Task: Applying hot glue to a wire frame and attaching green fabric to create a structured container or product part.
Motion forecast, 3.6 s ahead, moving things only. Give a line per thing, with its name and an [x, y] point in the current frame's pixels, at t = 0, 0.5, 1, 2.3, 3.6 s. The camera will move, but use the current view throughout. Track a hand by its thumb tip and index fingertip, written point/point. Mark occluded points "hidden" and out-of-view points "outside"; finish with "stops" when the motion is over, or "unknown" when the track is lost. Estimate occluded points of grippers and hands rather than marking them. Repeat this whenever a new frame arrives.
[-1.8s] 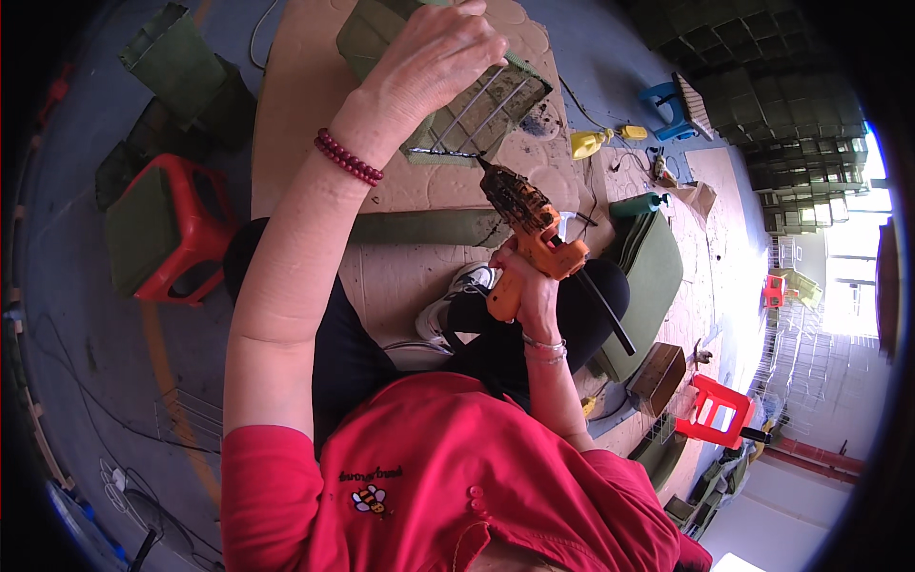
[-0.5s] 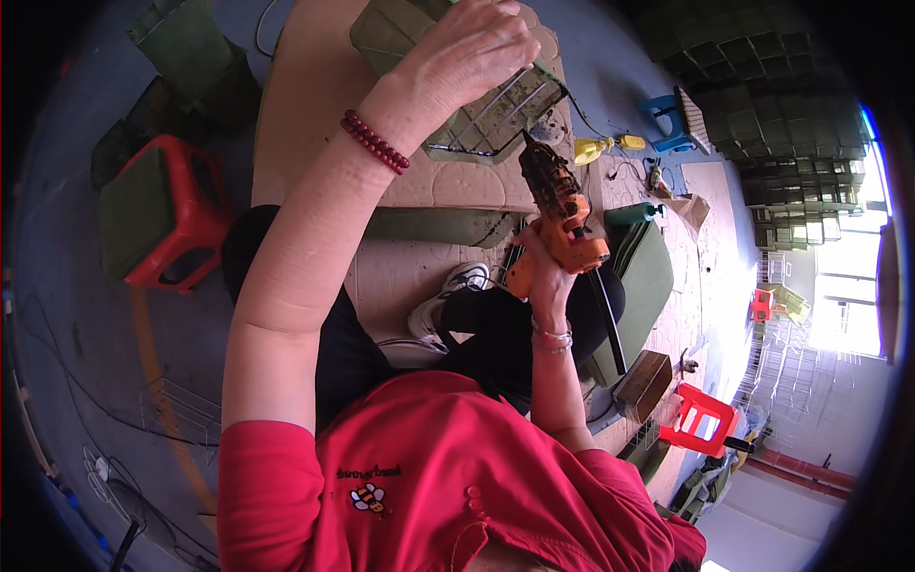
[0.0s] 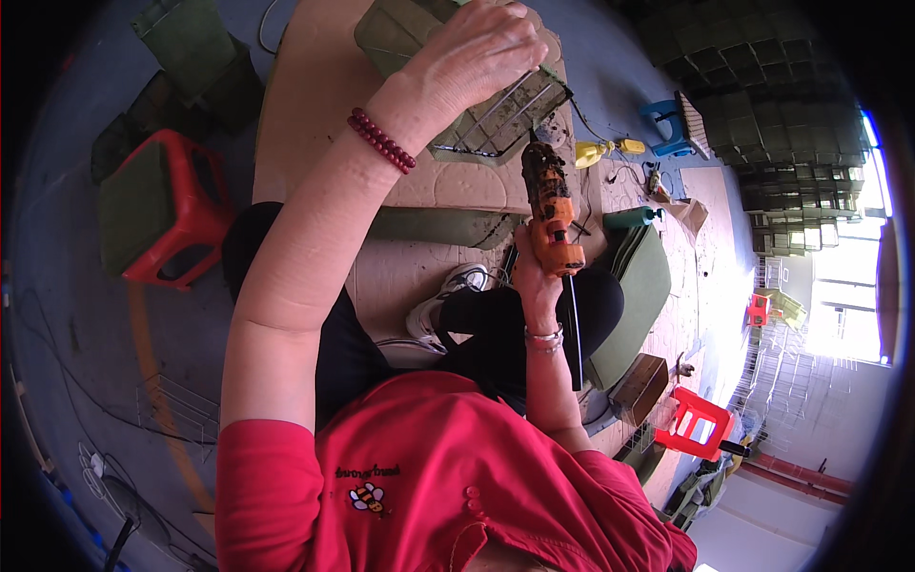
left hand: [517, 62]/[537, 45] [515, 58]/[533, 43] [515, 56]/[532, 41] [516, 48]/[520, 37] [515, 45]/[504, 32]
right hand: [514, 251]/[520, 224] [513, 251]/[516, 223] [511, 251]/[517, 226] [507, 247]/[514, 240] [518, 221]/[533, 213]

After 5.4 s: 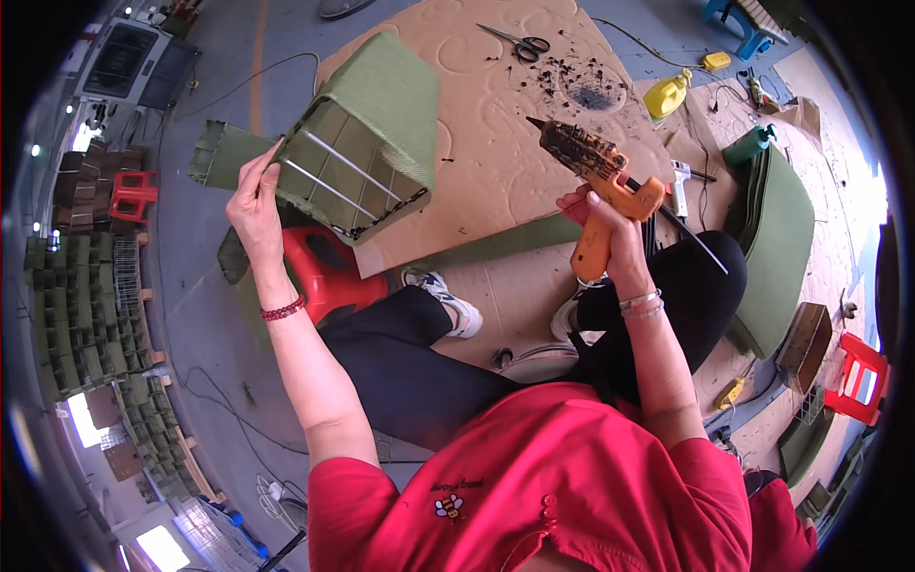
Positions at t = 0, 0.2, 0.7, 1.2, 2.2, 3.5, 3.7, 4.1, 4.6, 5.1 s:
green fabric-covered wire basket: [360, 139] [347, 139] [357, 137] [363, 136] [372, 140] [384, 122] [405, 116] [431, 123] [417, 116] [411, 119]
orange hot glue gun: [603, 174] [569, 230] [424, 259] [416, 263] [444, 270] [583, 144] [574, 172] stops
left hand: [281, 162]/[279, 143] [263, 170]/[261, 157] [269, 168]/[266, 153] [282, 164]/[276, 148] [299, 151]/[293, 131] [292, 96]/[302, 108] [315, 76]/[329, 89] [339, 49]/[343, 64] [432, 182]/[434, 153] [433, 149]/[426, 82]
right hand: [593, 197]/[583, 186] [559, 270]/[544, 244] [415, 303]/[427, 281] [407, 308]/[417, 278] [441, 313]/[451, 290] [587, 164]/[599, 125] [556, 143]/[553, 117] [527, 164]/[494, 127] [509, 144]/[473, 104] [478, 130]/[469, 122]

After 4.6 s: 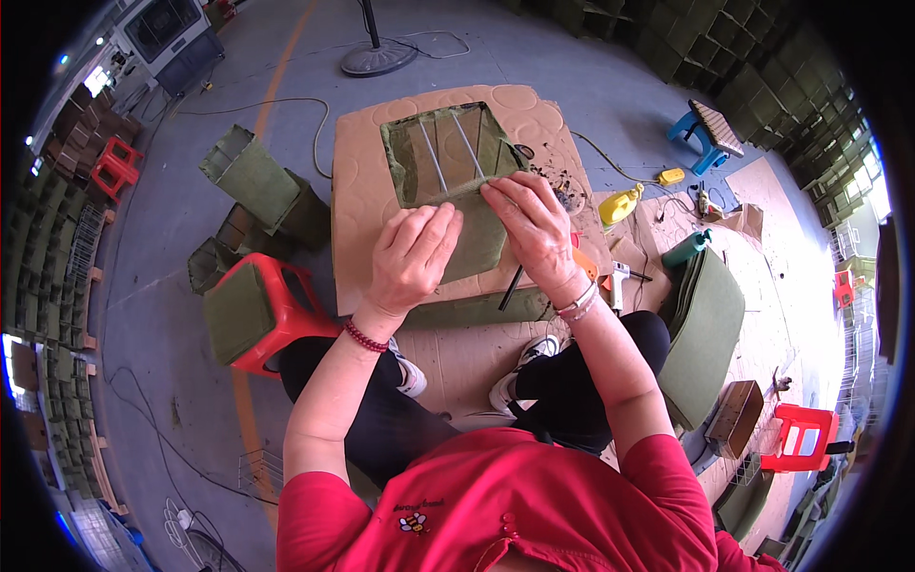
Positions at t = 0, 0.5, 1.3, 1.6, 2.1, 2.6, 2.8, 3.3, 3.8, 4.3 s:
green fabric-covered wire basket: [450, 186] [444, 187] [444, 189] [440, 191] [444, 190] [444, 190] [446, 195] [430, 196] [422, 190] [423, 192]
left hand: [447, 236]/[456, 215] [451, 213]/[466, 164] [434, 223]/[448, 175] [423, 197]/[432, 163] [407, 231]/[415, 206] [411, 224]/[423, 189] [431, 224]/[444, 190] [413, 226]/[426, 191] [417, 227]/[425, 197] [422, 234]/[434, 203]
right hand: [505, 221]/[492, 188] [487, 207]/[482, 200] [472, 234]/[455, 206] [471, 213]/[461, 201] [455, 231]/[432, 204] [453, 232]/[440, 221] [532, 219]/[525, 202] [515, 225]/[499, 205] [506, 220]/[494, 199] [506, 215]/[494, 200]

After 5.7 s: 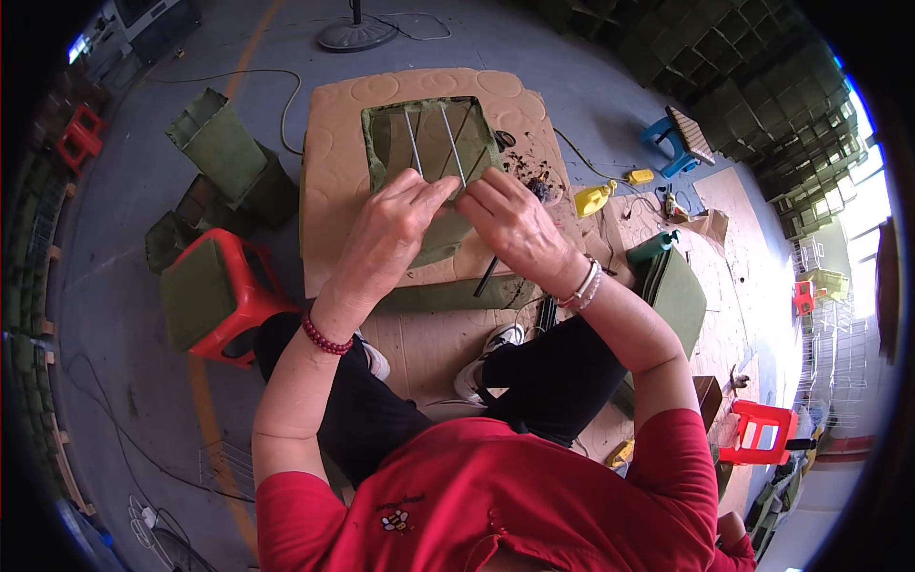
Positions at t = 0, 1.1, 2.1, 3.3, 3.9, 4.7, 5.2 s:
left hand: [431, 210]/[454, 181] [436, 230]/[462, 196] [447, 233]/[471, 208] [445, 241]/[473, 216] [398, 199]/[395, 152] [399, 188]/[389, 163] [437, 230]/[457, 208]
right hand: [475, 222]/[472, 207] [502, 165]/[522, 185] [490, 147]/[509, 156] [500, 205]/[532, 222] [490, 157]/[506, 164] [483, 247]/[469, 218] [480, 235]/[465, 211]

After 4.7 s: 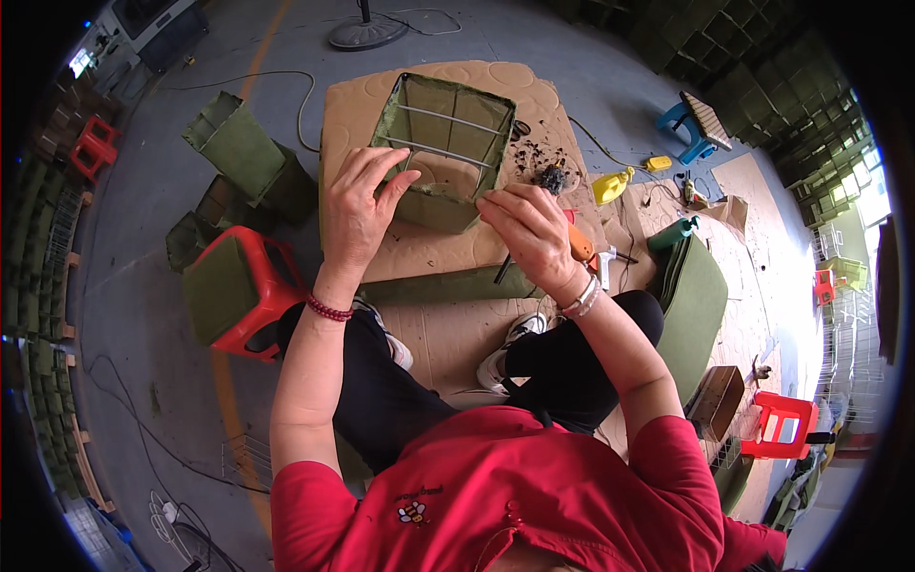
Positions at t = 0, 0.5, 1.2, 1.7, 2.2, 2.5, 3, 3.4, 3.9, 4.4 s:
green fabric-covered wire basket: [443, 152] [442, 146] [443, 150] [442, 156] [443, 154] [437, 157] [442, 168] [454, 170] [446, 174] [445, 172]
left hand: [416, 174]/[404, 151] [455, 214]/[473, 191] [440, 199]/[460, 168] [434, 203]/[459, 164] [418, 211]/[440, 154] [428, 221]/[455, 177] [437, 235]/[465, 190] [446, 241]/[476, 198] [452, 245]/[481, 203] [452, 242]/[476, 196]
right hand: [501, 230]/[485, 202] [497, 219]/[482, 195] [499, 221]/[491, 204] [489, 226]/[487, 215] [468, 233]/[465, 220] [480, 241]/[466, 215] [519, 251]/[513, 216] [524, 246]/[530, 234] [514, 202]/[533, 218] [501, 239]/[515, 231]

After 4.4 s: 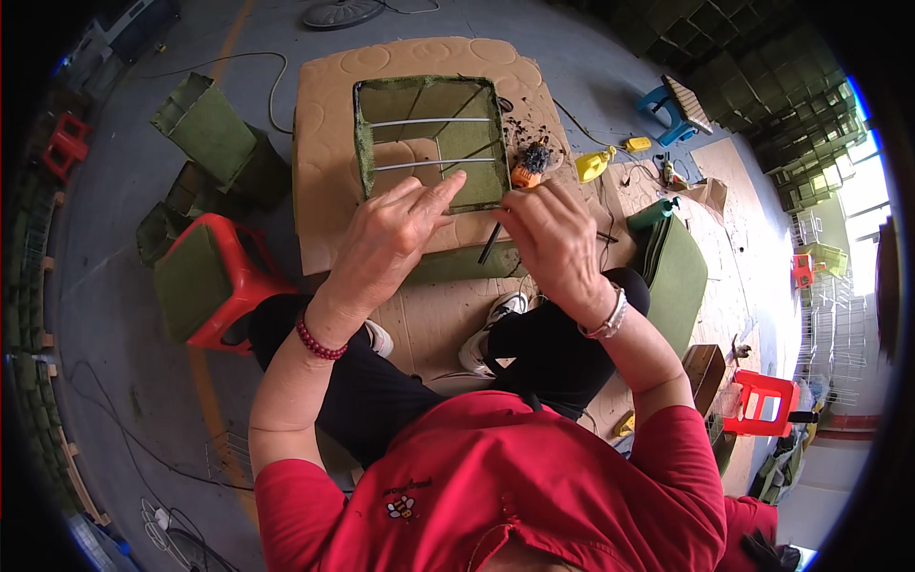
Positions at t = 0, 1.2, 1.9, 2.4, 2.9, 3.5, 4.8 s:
green fabric-covered wire basket: [432, 146] [425, 124] [424, 135] [422, 151] [459, 120] [480, 130] [411, 144]
left hand: [438, 221]/[466, 170] [402, 193]/[422, 145] [407, 213]/[432, 167] [366, 154]/[347, 114] [353, 139]/[335, 122] [382, 139]/[383, 136] [394, 54]/[383, 28]
right hand: [491, 217]/[506, 208] [438, 214]/[429, 192] [444, 228]/[437, 207] [441, 243]/[434, 220] [501, 161]/[499, 148] [558, 158]/[566, 145] [486, 214]/[512, 220]

